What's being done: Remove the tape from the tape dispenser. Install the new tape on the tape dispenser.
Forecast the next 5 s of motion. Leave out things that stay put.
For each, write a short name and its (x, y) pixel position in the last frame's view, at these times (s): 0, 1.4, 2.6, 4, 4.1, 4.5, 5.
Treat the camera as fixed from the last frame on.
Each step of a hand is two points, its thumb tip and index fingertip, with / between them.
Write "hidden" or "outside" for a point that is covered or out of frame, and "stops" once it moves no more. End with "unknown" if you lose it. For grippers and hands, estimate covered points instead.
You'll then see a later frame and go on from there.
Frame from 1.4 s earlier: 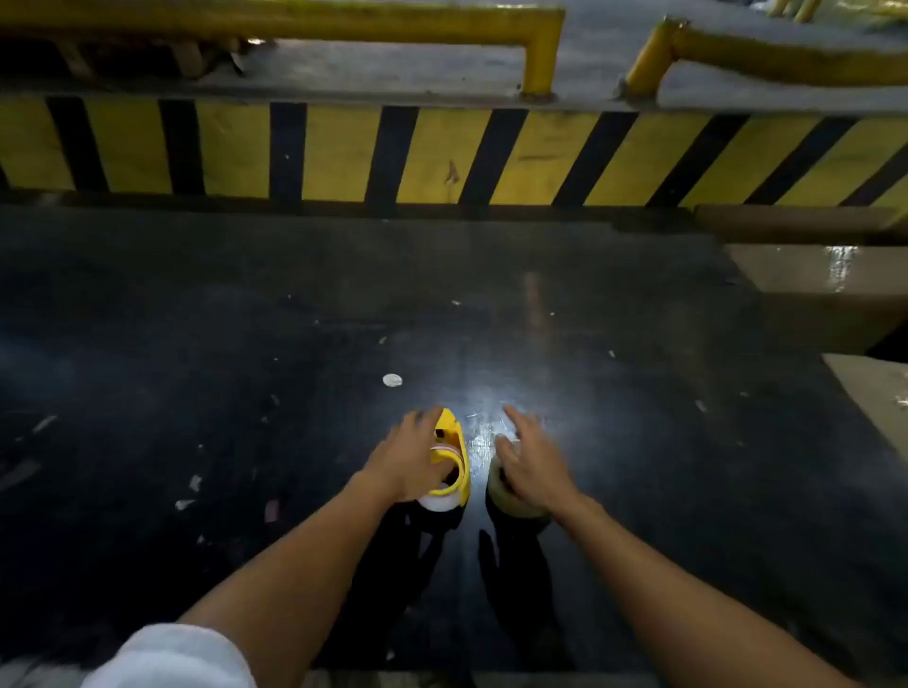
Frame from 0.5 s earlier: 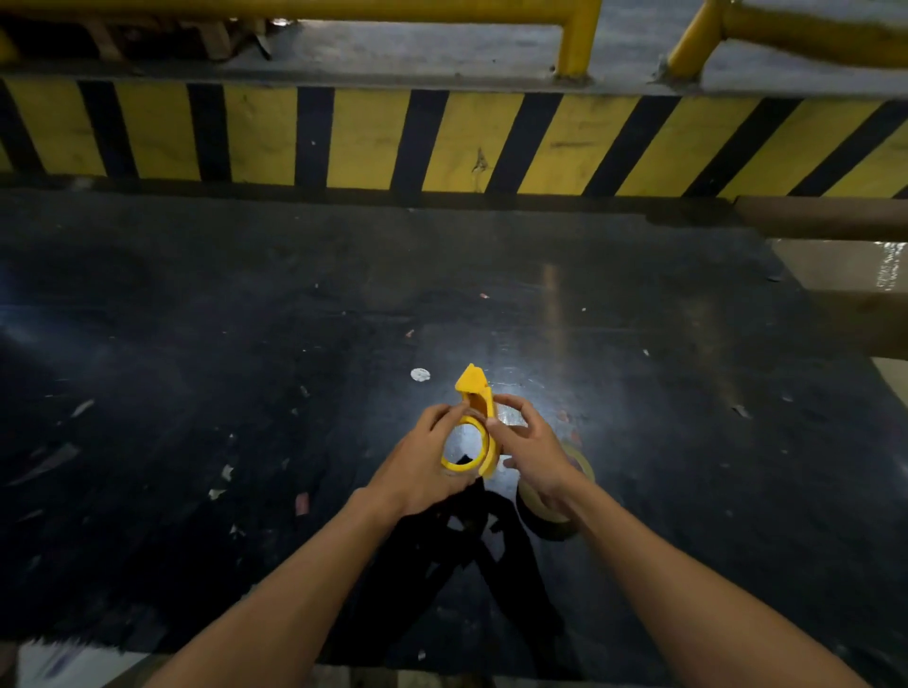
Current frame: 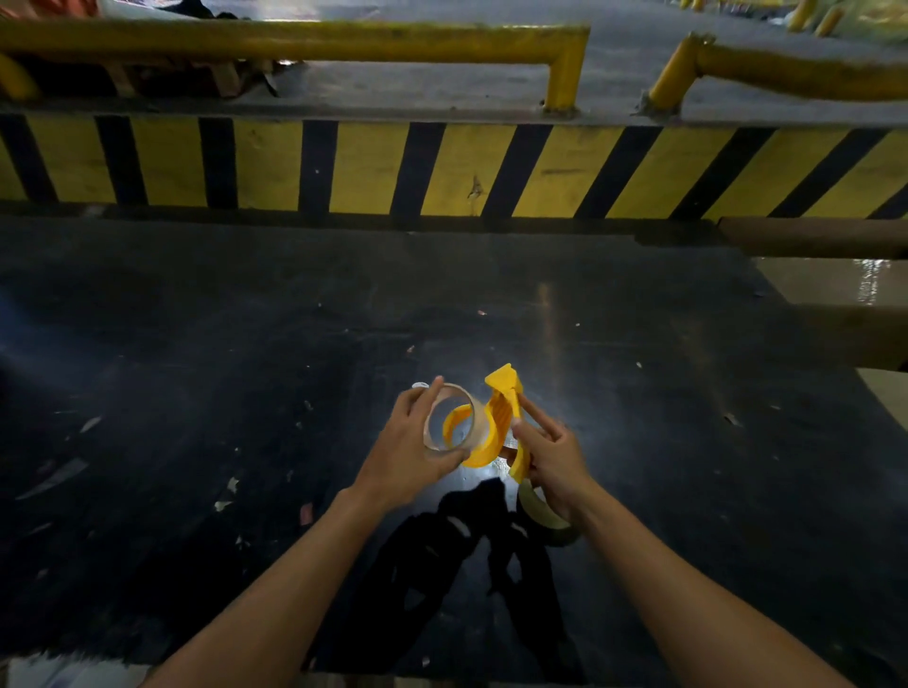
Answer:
yellow tape dispenser: (495, 418) (659, 453) (600, 449) (606, 418) (592, 417) (562, 419) (561, 436)
nearly empty tape roll: (453, 418) (405, 489) stops
full roll of clear tape: (548, 499) (563, 487) (573, 453) (599, 437) (596, 439) (577, 446) (579, 465)
left hand: (469, 452)/(438, 377) (578, 510)/(580, 457) (592, 468)/(580, 411) (596, 440)/(544, 357) (596, 445)/(539, 361) (588, 448)/(549, 371) (590, 462)/(556, 387)
right hand: (516, 425)/(516, 399) (683, 457)/(690, 432) (608, 453)/(609, 424) (587, 448)/(597, 405) (583, 445)/(589, 404) (573, 437)/(569, 402) (573, 414)/(571, 414)

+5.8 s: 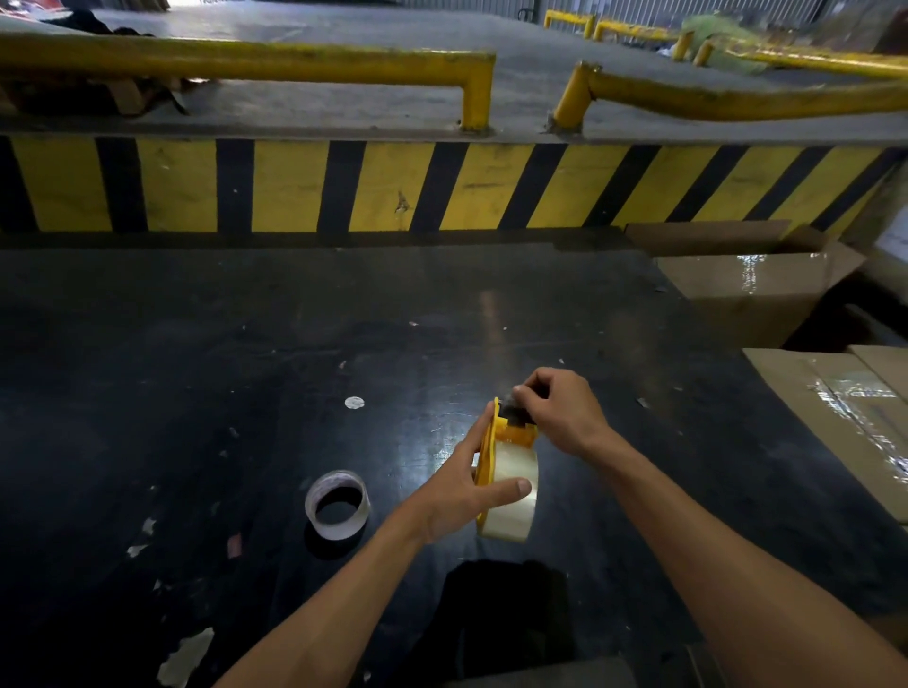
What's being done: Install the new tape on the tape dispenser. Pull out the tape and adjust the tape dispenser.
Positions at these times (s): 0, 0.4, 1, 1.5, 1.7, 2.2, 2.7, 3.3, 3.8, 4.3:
yellow tape dispenser: (504, 454) (507, 458) (492, 432) (495, 403) (495, 403) (483, 404) (480, 432) (495, 442) (498, 459) (488, 450)
full roll of clear tape: (511, 489) (508, 492) (486, 469) (473, 428) (478, 422) (468, 433) hidden hidden hidden (466, 460)
left hand: (526, 484)/(499, 401) (525, 491)/(497, 404) (504, 465)/(473, 389) (444, 410)/(433, 361) (432, 402)/(439, 356) (483, 417)/(461, 360) (466, 444)/(460, 388) (497, 445)/(476, 390) (499, 458)/(480, 404) (487, 445)/(471, 393)
right hand: (513, 387)/(518, 402) (510, 384)/(511, 396) (536, 419)/(505, 431) (501, 432)/(514, 386) (497, 426)/(520, 380) (469, 456)/(501, 400) (493, 369)/(497, 350) (507, 352)/(505, 363) (510, 361)/(507, 372) (495, 385)/(497, 396)

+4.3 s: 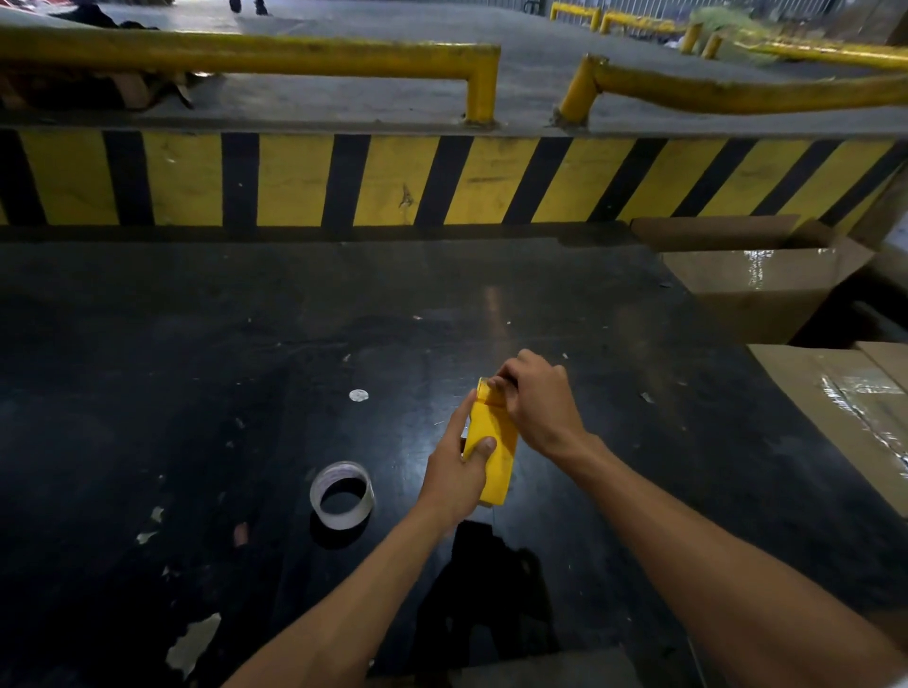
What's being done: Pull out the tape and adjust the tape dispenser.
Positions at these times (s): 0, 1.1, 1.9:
yellow tape dispenser: (491, 441) (498, 484) (480, 498)
full roll of clear tape: (470, 451) (482, 505) (474, 517)
left hand: (490, 436)/(475, 385) (460, 494)/(455, 458) (446, 509)/(448, 481)
right hand: (499, 378)/(500, 388) (500, 477)/(511, 441) (495, 487)/(495, 466)

